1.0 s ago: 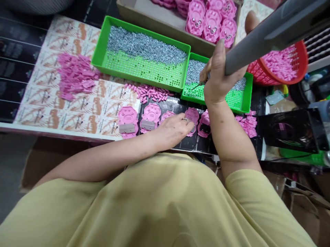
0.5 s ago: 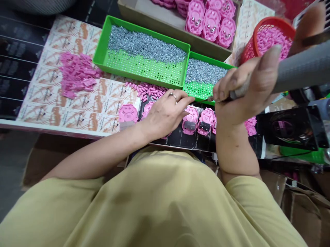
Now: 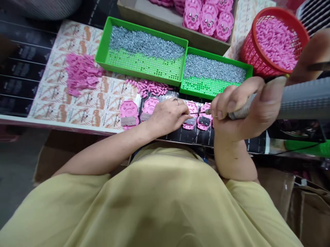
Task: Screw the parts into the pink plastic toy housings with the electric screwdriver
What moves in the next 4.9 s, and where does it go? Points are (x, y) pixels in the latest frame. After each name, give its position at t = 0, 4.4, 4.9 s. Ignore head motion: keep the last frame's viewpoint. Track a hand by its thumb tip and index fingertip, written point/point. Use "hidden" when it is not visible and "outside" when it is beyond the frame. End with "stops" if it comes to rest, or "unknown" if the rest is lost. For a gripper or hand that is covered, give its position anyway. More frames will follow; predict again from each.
grey electric screwdriver: (289, 102) (278, 110) (281, 109)
pink toy housing: (190, 115) (196, 116) (198, 114)
left hand: (192, 116)/(185, 116) (193, 129)/(196, 120) (163, 127)/(171, 124)
right hand: (274, 75)/(235, 113) (302, 83)/(251, 112) (287, 94)/(251, 114)

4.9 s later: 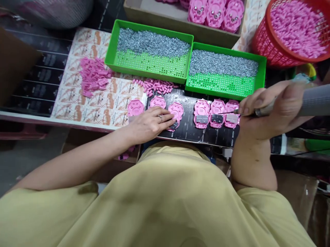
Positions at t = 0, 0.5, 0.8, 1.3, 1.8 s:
grey electric screwdriver: (299, 103) (284, 22) (257, 27) (253, 32) (286, 78)
pink toy housing: (175, 116) (188, 110) stops
left hand: (168, 125)/(176, 122) (190, 119)/(191, 114) (190, 120)/(191, 113) (191, 118)/(193, 112) (190, 119)/(190, 112)
right hand: (306, 85)/(263, 109) (250, 18)/(253, 31) (225, 27)/(235, 38) (225, 28)/(235, 29) (289, 36)/(246, 94)

